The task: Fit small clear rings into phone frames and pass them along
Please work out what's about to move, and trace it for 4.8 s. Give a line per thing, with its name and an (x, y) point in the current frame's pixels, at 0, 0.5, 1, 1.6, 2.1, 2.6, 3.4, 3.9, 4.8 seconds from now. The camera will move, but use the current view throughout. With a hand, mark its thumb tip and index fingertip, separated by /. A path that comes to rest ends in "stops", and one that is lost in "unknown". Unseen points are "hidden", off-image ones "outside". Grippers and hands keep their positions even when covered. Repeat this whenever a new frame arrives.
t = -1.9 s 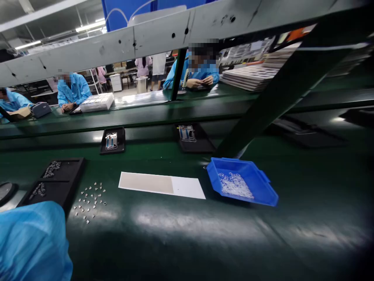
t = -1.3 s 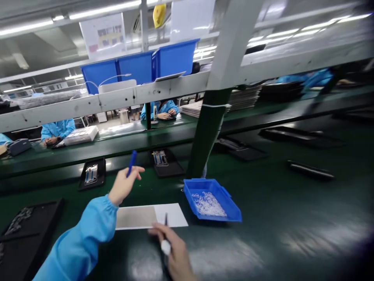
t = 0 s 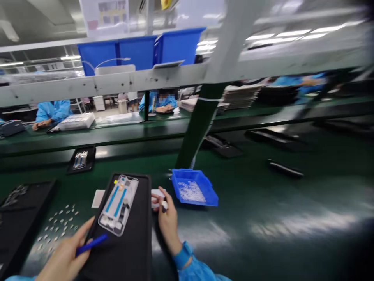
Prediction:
blue pen-shaped tool with yellow tip: (131, 192) outside (95, 262) (82, 227) (104, 211) (77, 219) (90, 223) (96, 217) (96, 229)
black tweezers with white pad: (163, 204) (139, 218) (131, 217) (129, 220) (130, 226) (129, 225) (124, 230) (131, 219) (132, 221)
black tray with phone frame: (140, 186) (115, 269) (119, 266) stops
right hand: (158, 196)/(156, 188) (133, 216)/(129, 212) (126, 218)/(125, 210) (128, 223)/(120, 216) (117, 225)/(118, 216) (117, 226)/(119, 216) (113, 233)/(113, 222) (118, 222)/(122, 211) (122, 221)/(125, 214)

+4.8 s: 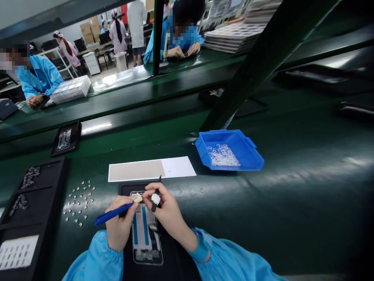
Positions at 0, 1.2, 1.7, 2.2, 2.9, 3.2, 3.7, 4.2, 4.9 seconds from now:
blue pen-shaped tool with yellow tip: (117, 211) (113, 197) (120, 194) (126, 197) (130, 197) (132, 197) (138, 199) (106, 197) (148, 217)
black tweezers with white pad: (156, 197) (223, 151) (158, 190) (154, 194) (156, 195) (156, 195) (155, 195) (155, 196) (185, 168)
left hand: (134, 202)/(133, 204) (130, 195)/(125, 195) (133, 194)/(130, 192) (138, 199)/(136, 196) (141, 197)/(139, 196) (143, 197)/(140, 195) (144, 198)/(144, 198) (119, 194)/(122, 197) (128, 212)/(141, 201)
right hand: (144, 198)/(146, 190) (224, 156)/(220, 146) (158, 191)/(151, 191) (157, 197)/(148, 194) (158, 197)/(149, 195) (158, 197)/(150, 195) (157, 197)/(150, 195) (154, 196)/(149, 198) (180, 165)/(178, 166)

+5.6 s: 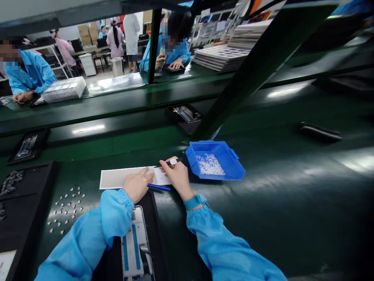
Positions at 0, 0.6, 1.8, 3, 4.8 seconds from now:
blue pen-shaped tool with yellow tip: (157, 187) (154, 187) (135, 195) (138, 199) hidden
black tweezers with white pad: (168, 162) (183, 166) (155, 204) (154, 207) (172, 187)
left hand: (149, 181)/(153, 176) (144, 178)/(149, 174) (131, 204)/(130, 209) (133, 205)/(132, 207) unknown
right hand: (159, 161)/(164, 165) (172, 161)/(176, 166) (143, 201)/(146, 209) (142, 203)/(146, 211) (166, 181)/(155, 174)

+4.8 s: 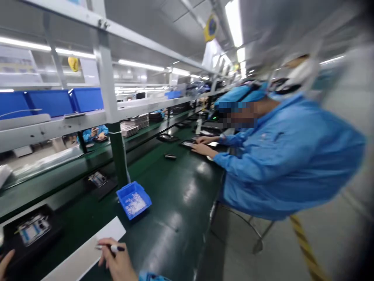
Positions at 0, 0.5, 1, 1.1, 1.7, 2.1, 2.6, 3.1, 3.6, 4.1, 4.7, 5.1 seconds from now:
blue pen-shaped tool with yellow tip: hidden (93, 202) (98, 197) (94, 198) outside outside outside outside outside outside outside outside
black tweezers with white pad: (111, 248) (109, 252) (107, 255) (109, 252) (119, 240) (105, 267) (104, 280) outside outside outside outside outside
black tray with phone frame: (100, 183) (100, 183) (99, 185) (96, 188) outside outside outside stops

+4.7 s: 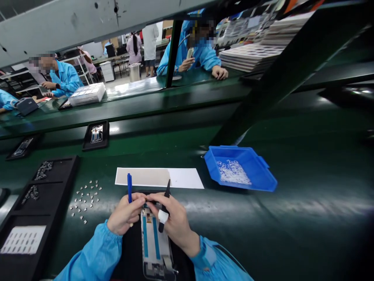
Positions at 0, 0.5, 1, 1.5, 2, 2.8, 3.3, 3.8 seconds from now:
blue pen-shaped tool with yellow tip: (130, 190) (130, 191) (111, 209) (113, 206) (114, 208) (134, 240) (142, 243) (147, 241)
black tweezers with white pad: (164, 211) (162, 207) (162, 198) (160, 200) (163, 209) (171, 203) (171, 203) (172, 207)
left hand: (146, 196)/(146, 201) (147, 195)/(147, 201) (112, 198)/(131, 210) (118, 193)/(130, 210) (124, 195)/(132, 212) (145, 219)/(151, 216) (146, 226)/(157, 222) (151, 223)/(157, 223)
right hand: (150, 203)/(148, 197) (150, 203)/(145, 196) (150, 205)/(150, 191) (147, 205)/(148, 191) (147, 207)/(150, 195) (155, 201)/(159, 190) (157, 201)/(161, 188) (158, 203)/(161, 192)

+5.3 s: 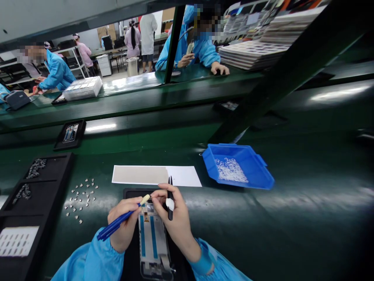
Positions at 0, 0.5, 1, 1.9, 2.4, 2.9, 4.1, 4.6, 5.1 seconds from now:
blue pen-shaped tool with yellow tip: (122, 219) (121, 208) (120, 197) (142, 195) (144, 195) (153, 205) (154, 217) (152, 225) (146, 232)
black tweezers with white pad: (170, 201) (168, 199) (245, 166) (169, 199) (167, 199) (168, 199) (190, 197) (183, 198) (175, 201)
left hand: (139, 206)/(138, 208) (136, 202)/(133, 203) (134, 197)/(128, 193) (149, 197)/(149, 194) (152, 197)/(152, 194) (157, 202)/(161, 200) (144, 205)/(153, 200) (141, 205)/(152, 201) (138, 207)/(146, 204)
right hand: (156, 196)/(159, 187) (156, 199)/(158, 188) (238, 159)/(241, 153) (170, 201)/(160, 194) (168, 200)/(160, 194) (168, 200)/(160, 194) (180, 189)/(170, 182) (170, 193)/(167, 195) (163, 198)/(165, 201)

